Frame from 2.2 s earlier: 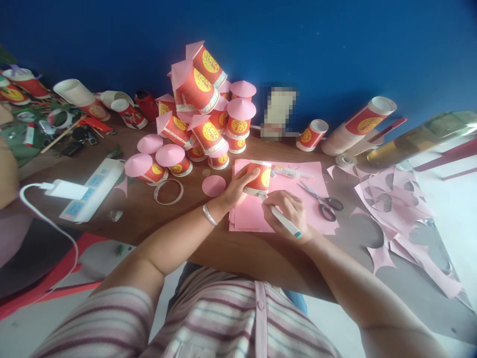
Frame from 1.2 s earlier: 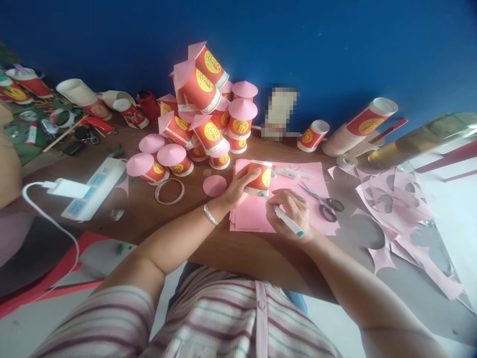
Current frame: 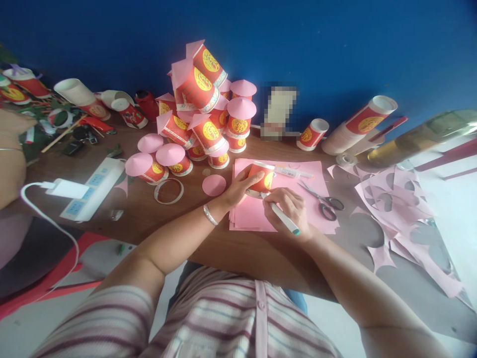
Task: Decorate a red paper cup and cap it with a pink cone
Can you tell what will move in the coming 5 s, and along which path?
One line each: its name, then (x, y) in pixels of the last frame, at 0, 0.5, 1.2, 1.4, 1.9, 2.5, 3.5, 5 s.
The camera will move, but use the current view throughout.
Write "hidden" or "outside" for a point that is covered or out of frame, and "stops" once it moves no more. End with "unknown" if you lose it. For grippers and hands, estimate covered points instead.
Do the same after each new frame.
white marker with green end: (285, 219) (297, 214) (290, 215) stops

